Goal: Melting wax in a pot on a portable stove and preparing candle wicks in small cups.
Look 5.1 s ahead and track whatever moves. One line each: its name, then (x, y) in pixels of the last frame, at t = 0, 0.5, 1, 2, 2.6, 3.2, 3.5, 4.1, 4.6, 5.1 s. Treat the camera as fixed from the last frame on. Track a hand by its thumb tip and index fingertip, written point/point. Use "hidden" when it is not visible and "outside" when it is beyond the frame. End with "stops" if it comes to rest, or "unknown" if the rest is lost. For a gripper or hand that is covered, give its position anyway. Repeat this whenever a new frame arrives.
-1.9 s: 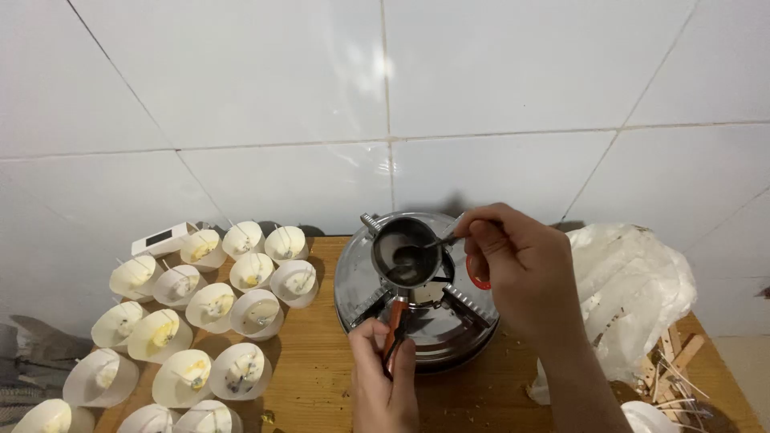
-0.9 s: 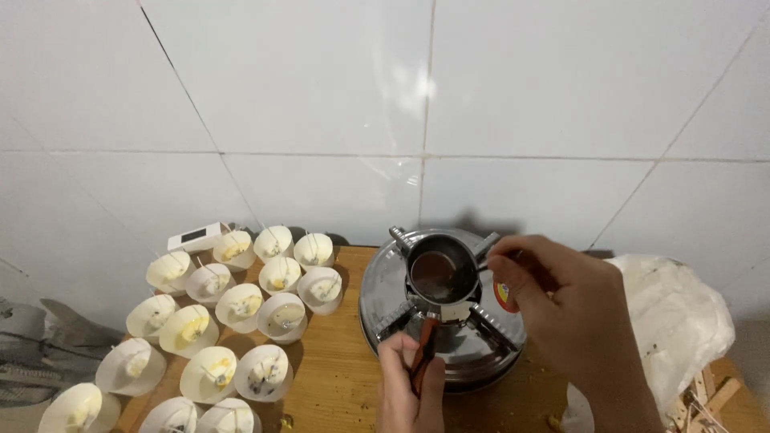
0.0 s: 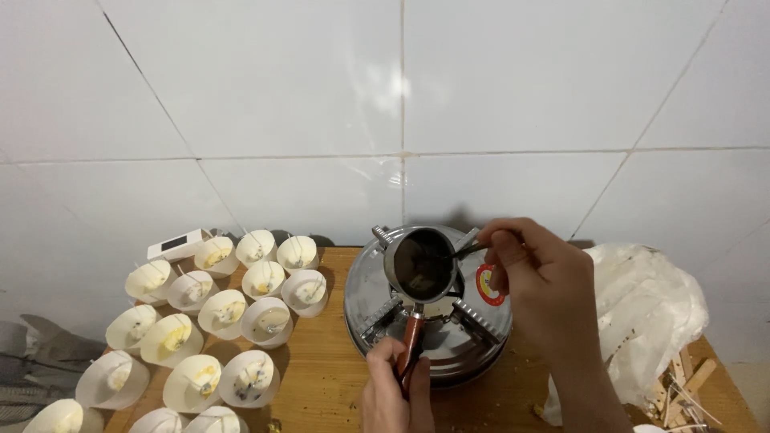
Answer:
metal spoon: (460, 254) (446, 265) (447, 249) (454, 250) (454, 264) (452, 260) (452, 280) (455, 257) (445, 248) (453, 250)
left hand: (421, 363)/(402, 352) (417, 362)/(399, 353) (414, 361)/(397, 354) (415, 360)/(399, 352) (418, 358)/(404, 353) (417, 353)/(405, 354) (412, 350)/(399, 355) (403, 344)/(388, 345) (393, 342)/(378, 336) (409, 346)/(395, 342)
right hand: (500, 233)/(479, 242) (492, 238)/(476, 251) (507, 227)/(486, 235) (501, 229)/(483, 241) (480, 249)/(464, 262) (486, 247)/(471, 260) (477, 253)/(465, 269) (488, 245)/(469, 254) (480, 244)/(465, 242) (484, 248)/(468, 249)

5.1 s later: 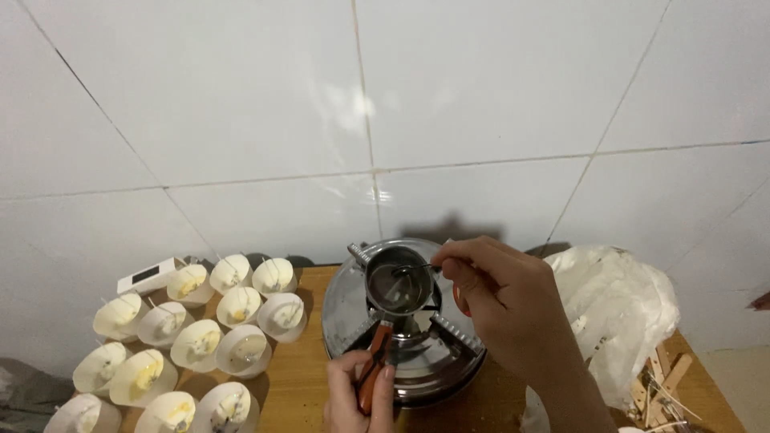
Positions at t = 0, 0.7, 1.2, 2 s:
metal spoon: (419, 268) (420, 283) (431, 253) (426, 262)
right hand: (449, 264)/(434, 266) (470, 252)/(455, 261) (475, 244)/(454, 250) (477, 240)/(462, 247)

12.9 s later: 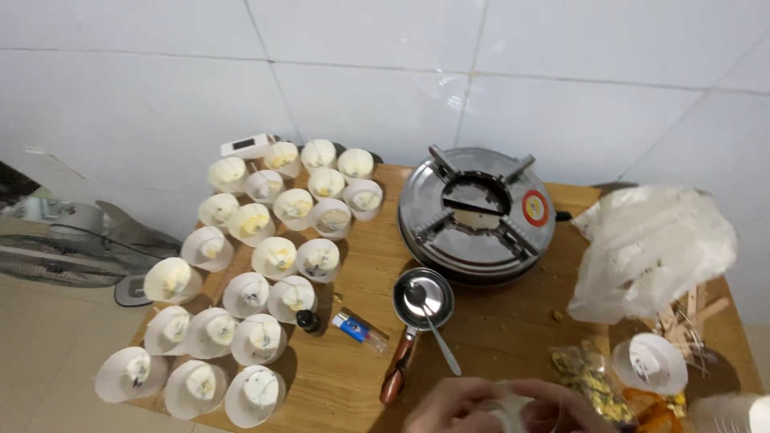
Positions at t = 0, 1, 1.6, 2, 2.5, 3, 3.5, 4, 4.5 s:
white roll of adhesive dots: (510, 411) (550, 225) (531, 220) (538, 221) (528, 190) (528, 212) (529, 212) (530, 201) (558, 233)
candle wick with metal base: hidden (611, 236) (658, 218) (646, 204) (643, 231) (618, 231) (625, 234) (576, 262) (568, 267)
left hand: (484, 414)/(495, 399) (536, 242)/(528, 221) (519, 231)/(524, 223) (513, 235)/(544, 215) (520, 190)/(529, 191) (545, 200)/(552, 200) (558, 202)/(557, 201) (540, 203)/(544, 209) (562, 221)/(573, 227)

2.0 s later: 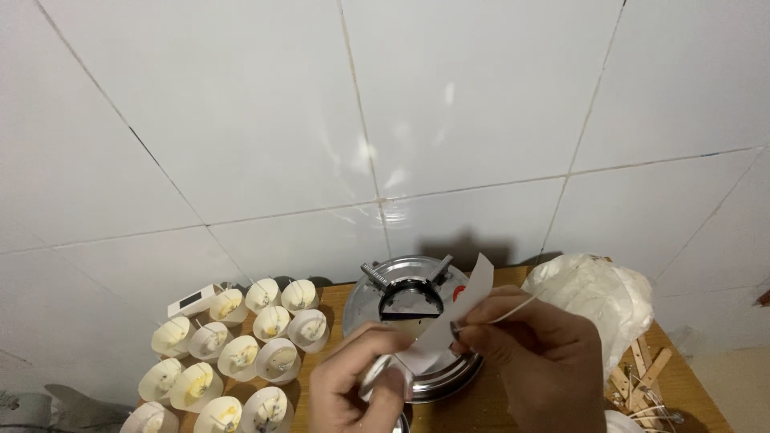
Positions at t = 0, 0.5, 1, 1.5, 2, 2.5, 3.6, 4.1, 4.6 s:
white roll of adhesive dots: (415, 357) (394, 334) (393, 358) (390, 361) (392, 347) (419, 375) (378, 354) (382, 391) (377, 348)
candle wick with metal base: (500, 318) (478, 361) (463, 363) (464, 368) (441, 400) (433, 410) (435, 313) (447, 317) (421, 315)
left hand: (397, 376)/(417, 351) (387, 335)/(395, 333) (405, 342)/(410, 341) (412, 344)/(411, 344) (402, 346)/(403, 354) (411, 368)/(423, 370) (393, 338)/(398, 340) (392, 353)/(412, 347) (398, 362)/(423, 369)
right hand: (462, 334)/(470, 323) (445, 351)/(446, 351) (429, 346)/(433, 345) (429, 355)/(428, 346) (435, 346)/(432, 319) (425, 370)/(434, 376) (415, 348)/(407, 338) (418, 351)/(416, 344) (432, 352)/(424, 351)

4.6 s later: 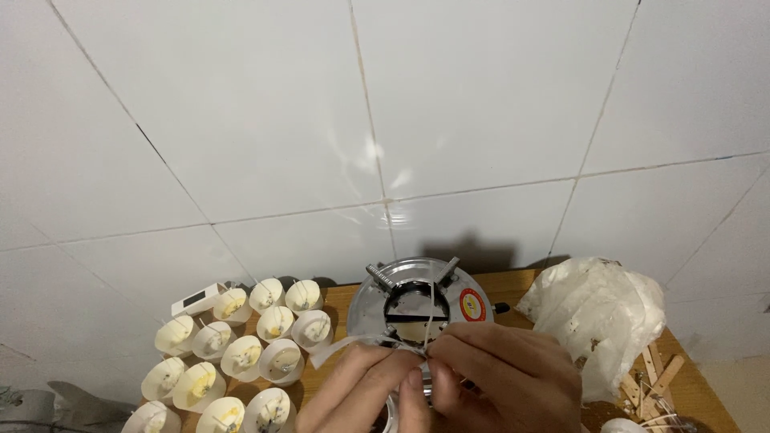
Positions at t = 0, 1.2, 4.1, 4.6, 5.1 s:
white roll of adhesive dots: (385, 349) (398, 431) hidden hidden outside
candle wick with metal base: (431, 315) hidden outside outside outside
left hand: (408, 363)/(433, 371) (362, 425)/outside unknown
right hand: (442, 354)/(433, 353) (471, 376)/(462, 382) outside outside outside

